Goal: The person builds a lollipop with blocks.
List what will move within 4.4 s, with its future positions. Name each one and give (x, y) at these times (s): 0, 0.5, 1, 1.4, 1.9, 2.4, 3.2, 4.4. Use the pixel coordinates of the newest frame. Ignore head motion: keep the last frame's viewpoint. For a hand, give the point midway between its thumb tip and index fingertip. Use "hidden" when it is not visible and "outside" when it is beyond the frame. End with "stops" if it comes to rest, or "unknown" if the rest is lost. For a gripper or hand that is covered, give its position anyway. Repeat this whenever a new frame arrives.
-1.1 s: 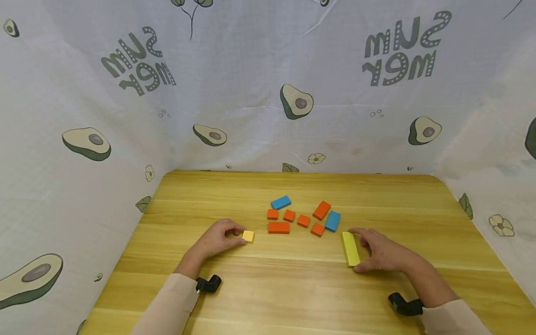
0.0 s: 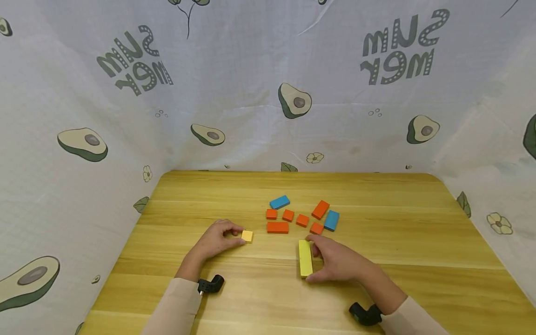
long yellow block: (305, 259) (283, 268) stops
small yellow square block: (247, 236) (247, 236) (247, 236) (248, 236) (261, 238) (278, 240) (281, 243) (281, 244)
left hand: (254, 238) (254, 239) (254, 239) (254, 239) (268, 242) (285, 244) stops
right hand: (316, 261) (294, 271) stops

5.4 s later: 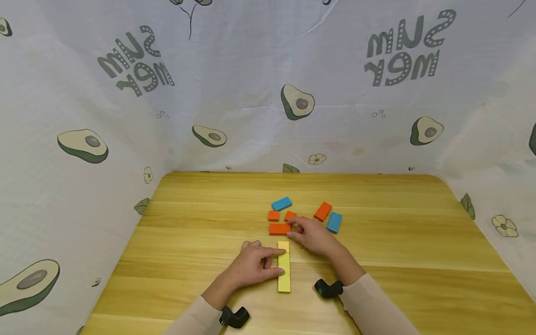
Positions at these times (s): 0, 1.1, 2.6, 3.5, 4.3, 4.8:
right hand: (296, 232) (302, 240) (301, 241) (305, 238) (285, 214) (285, 218)

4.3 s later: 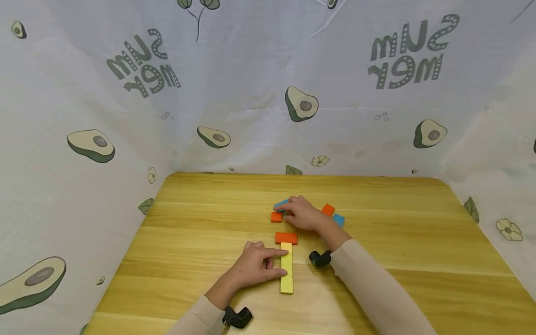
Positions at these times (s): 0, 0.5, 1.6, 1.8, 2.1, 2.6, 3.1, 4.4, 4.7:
small orange square block: (276, 217) (276, 219) (281, 225) stops
right hand: (288, 215) (288, 219) (291, 227) (291, 229) (292, 230) (292, 227) (306, 216) (304, 227) (304, 227)

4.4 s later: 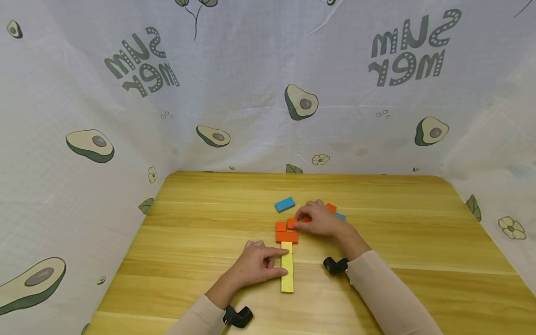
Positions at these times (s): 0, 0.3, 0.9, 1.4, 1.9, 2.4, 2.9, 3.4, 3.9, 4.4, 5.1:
blue rectangular block: (341, 218) (341, 218) (341, 218) (341, 218) (341, 218) (341, 218) (337, 224) (337, 225) (338, 221) (310, 234) (307, 229)
right hand: (305, 226) (304, 226) (303, 229) (305, 223) (332, 206) (347, 218) (349, 227) (349, 229) (349, 223) (324, 235) (319, 230)

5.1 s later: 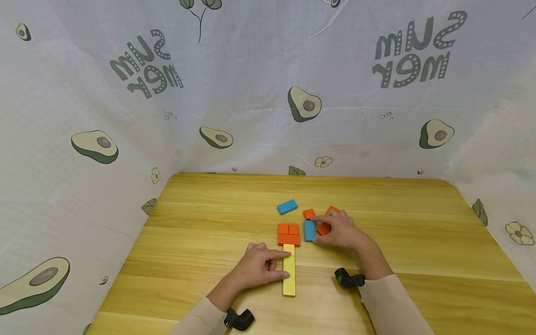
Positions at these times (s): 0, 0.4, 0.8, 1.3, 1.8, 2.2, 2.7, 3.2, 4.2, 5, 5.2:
blue rectangular block: (287, 207) (287, 207) (287, 207) (287, 207) (287, 207) (287, 207) (289, 206) (287, 207) (283, 209) (271, 217) (271, 222)
left hand: (301, 268) (301, 268) (300, 267) (301, 268) (300, 267) (293, 230) (300, 203) (299, 202) (293, 210) (280, 219) (281, 222)

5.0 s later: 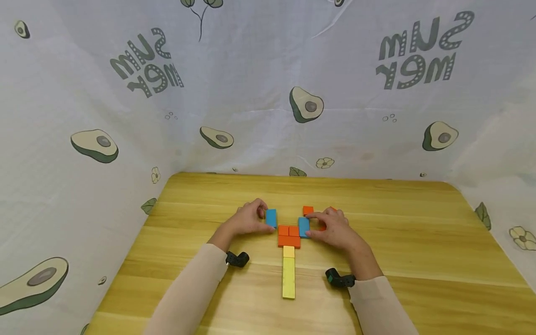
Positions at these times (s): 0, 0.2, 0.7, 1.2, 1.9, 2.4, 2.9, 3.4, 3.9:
right hand: (317, 227) (317, 227) (316, 227) (316, 227) (317, 227) (317, 227) (324, 217) (323, 210) (323, 205)

